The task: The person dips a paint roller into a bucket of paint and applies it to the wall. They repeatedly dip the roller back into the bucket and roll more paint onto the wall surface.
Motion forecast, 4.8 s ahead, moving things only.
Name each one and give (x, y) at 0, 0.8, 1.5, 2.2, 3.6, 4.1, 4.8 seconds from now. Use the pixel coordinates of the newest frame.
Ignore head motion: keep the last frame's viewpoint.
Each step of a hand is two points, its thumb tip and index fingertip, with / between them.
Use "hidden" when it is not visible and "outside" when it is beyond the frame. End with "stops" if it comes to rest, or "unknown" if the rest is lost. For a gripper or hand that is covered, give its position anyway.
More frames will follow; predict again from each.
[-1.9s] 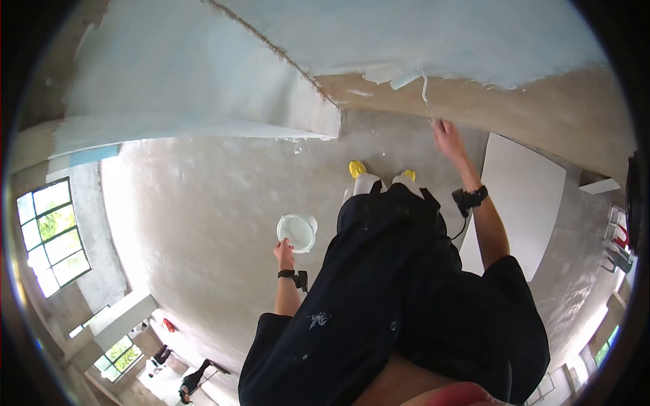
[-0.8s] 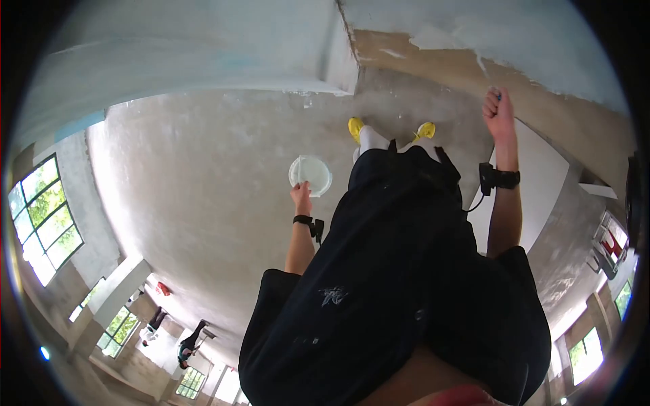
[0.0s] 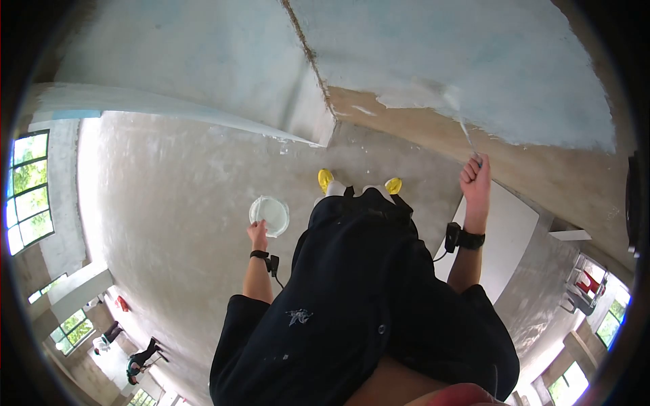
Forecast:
small paint roller: (452, 98) (425, 81) (381, 99) (362, 100) (391, 115) (374, 109) (405, 100)
right hand: (480, 152)/(480, 163) (454, 140)/(455, 155) (398, 114)/(400, 123) (385, 109)/(381, 116) (405, 125)/(404, 133) (381, 114)/(382, 117) (431, 124)/(432, 133)

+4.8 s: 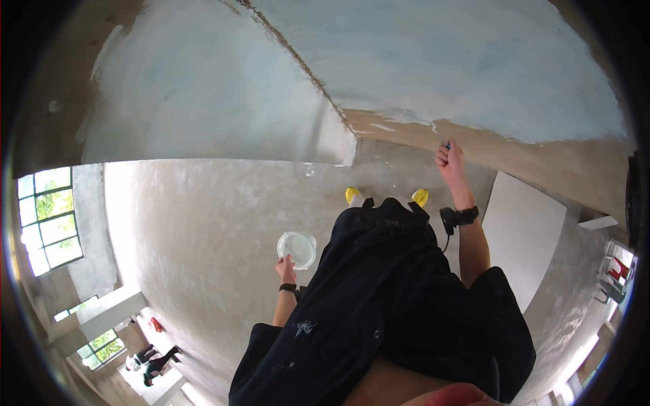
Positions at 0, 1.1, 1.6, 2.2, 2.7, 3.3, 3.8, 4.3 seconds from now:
small paint roller: (418, 117) (377, 133) (373, 117) (379, 137) (428, 128) (360, 119) (381, 115) (345, 118)
white paint bucket: (297, 250) (290, 252) (284, 254) (273, 245) (281, 248) (276, 258) (280, 261) (285, 258)
left hand: (289, 255)/(289, 256) (283, 256)/(283, 258) (278, 258)/(278, 259) (269, 251)/(269, 253) (275, 252)/(274, 254) (271, 263)/(270, 265) (274, 266)/(274, 267) (279, 265)/(279, 265)
right hand: (448, 138)/(449, 148) (389, 138)/(390, 143) (397, 129)/(399, 139) (395, 143)/(393, 151) (416, 157)/(416, 163) (374, 156)/(381, 156) (405, 156)/(408, 154) (371, 142)/(376, 141)

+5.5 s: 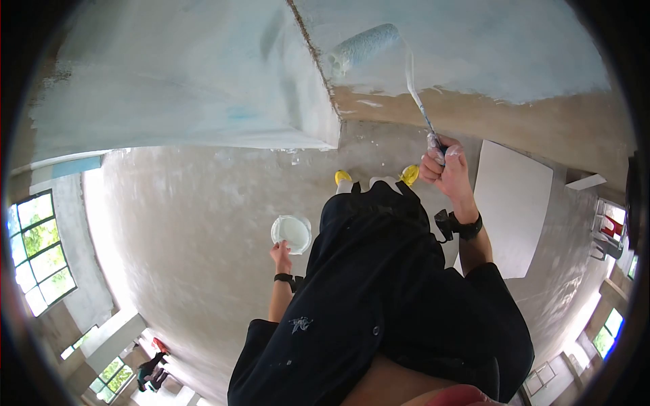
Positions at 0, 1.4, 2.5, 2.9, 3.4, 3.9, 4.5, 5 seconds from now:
small paint roller: (370, 46) (418, 87) (429, 90) (482, 70) (451, 83) (486, 56) (496, 69) (523, 25)
white paint bucket: (291, 234) (304, 242) (307, 239) (307, 240) (304, 245) (299, 244) stops
left hand: (285, 241)/(284, 241) (297, 248)/(297, 249) (300, 247)/(300, 248) (301, 246)/(301, 248) (298, 250)/(297, 251) (294, 249)/(294, 251) stops
right hand: (459, 144)/(439, 161) (449, 116)/(453, 118) (452, 106)/(453, 113) (507, 120)/(508, 133) (468, 115)/(471, 128) (494, 123)/(493, 138) (485, 120)/(477, 137) (525, 117)/(521, 139)

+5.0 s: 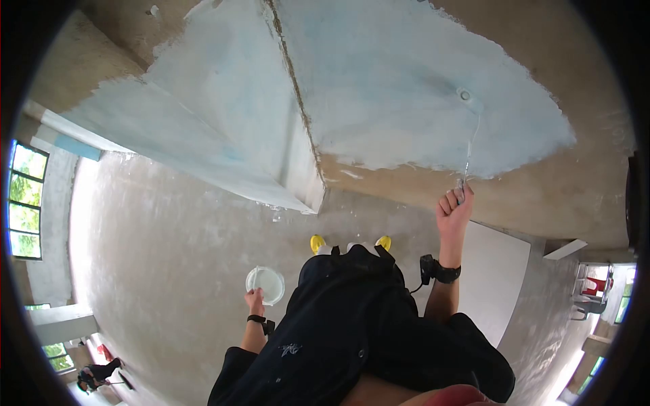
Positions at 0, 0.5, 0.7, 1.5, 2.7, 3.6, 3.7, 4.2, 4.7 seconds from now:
small paint roller: (470, 103) (458, 103) (433, 107) (344, 160) (345, 163) (331, 143) (331, 142) (325, 138) (326, 137)
white paint bucket: (265, 286) (267, 289) (269, 290) (270, 291) (246, 266) (256, 265) (257, 265) (257, 267) (257, 272)
left hand: (260, 289)/(259, 290) (262, 292)/(262, 294) (264, 292)/(264, 295) (266, 297)/(266, 298) (240, 273)/(241, 274) (251, 270)/(251, 272) (252, 270)/(251, 272) (252, 273)/(251, 274) (253, 276)/(253, 276)
right hand: (466, 181)/(461, 198) (462, 185)/(461, 204) (448, 186)/(449, 202) (364, 170)/(362, 178) (355, 169)/(355, 178) (352, 189)/(351, 197) stops

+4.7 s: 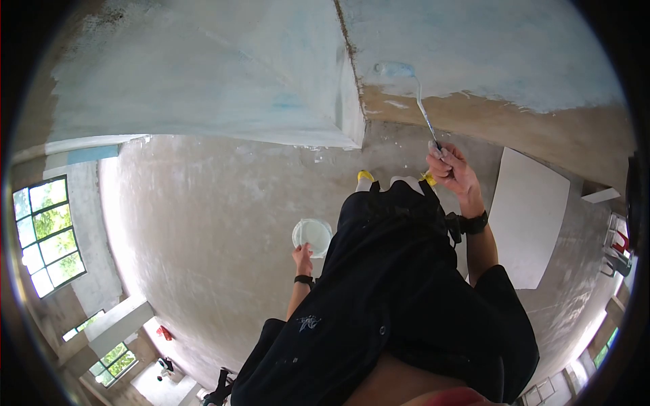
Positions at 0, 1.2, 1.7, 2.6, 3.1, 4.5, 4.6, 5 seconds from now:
small paint roller: (396, 69) (395, 79) (395, 89) (383, 92) (390, 93) (387, 154) (381, 171) (365, 264)
white paint bucket: (312, 238) (313, 239) (313, 240) (319, 251) (320, 250) (310, 245) (314, 247) (342, 266)
left hand: (308, 244)/(308, 244) (308, 245)/(306, 247) (309, 247)/(308, 247) (317, 256)/(319, 257) (317, 255)/(318, 256) (298, 249)/(303, 260) (295, 251)/(304, 261) (309, 265)/(315, 277)
right hand: (446, 149)/(440, 159) (449, 161)/(439, 167) (434, 147)/(431, 161) (399, 94)/(399, 103) (411, 95)/(412, 104) (452, 173)/(461, 187) (452, 189)/(463, 201) (449, 261)/(466, 267)

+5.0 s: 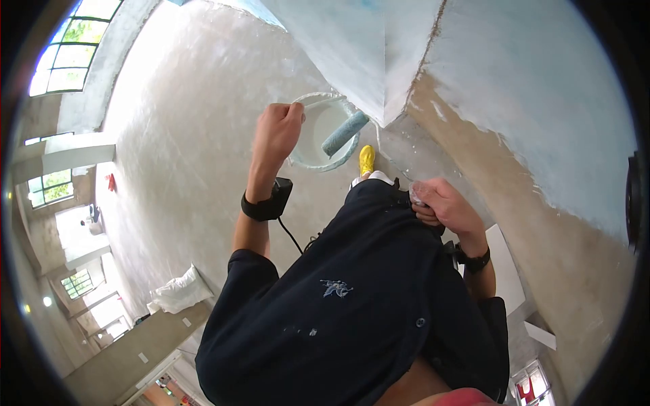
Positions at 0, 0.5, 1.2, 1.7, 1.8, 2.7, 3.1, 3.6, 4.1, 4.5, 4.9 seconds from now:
small paint roller: (345, 133) (334, 132) (342, 135) (355, 132) (358, 129) (370, 134) (434, 98) (443, 67) (438, 65) (456, 79) (432, 66)
white paint bucket: (323, 132) (335, 134) (350, 137) (350, 136) (350, 135) (355, 123) (351, 122) (309, 116) (292, 128) (291, 146) (295, 156)
left hand: (299, 108)/(294, 127) (307, 103)/(300, 124) (320, 98)/(308, 121) (325, 91)/(322, 118) (325, 92)/(321, 117) (332, 73)/(327, 101) (322, 81)/(316, 106) (289, 97)/(291, 112) (280, 120)/(283, 132) (278, 141)/(283, 150) (277, 150)/(281, 155)
right hand: (417, 185)/(428, 205) (393, 180)/(408, 202) (387, 180)/(407, 209) (415, 200)/(428, 223) (420, 206)/(430, 226) (442, 215)/(454, 218) (455, 209)/(469, 212) (464, 127)/(471, 130) (452, 104)/(455, 110) (468, 127)/(470, 130) (441, 101)/(442, 107)

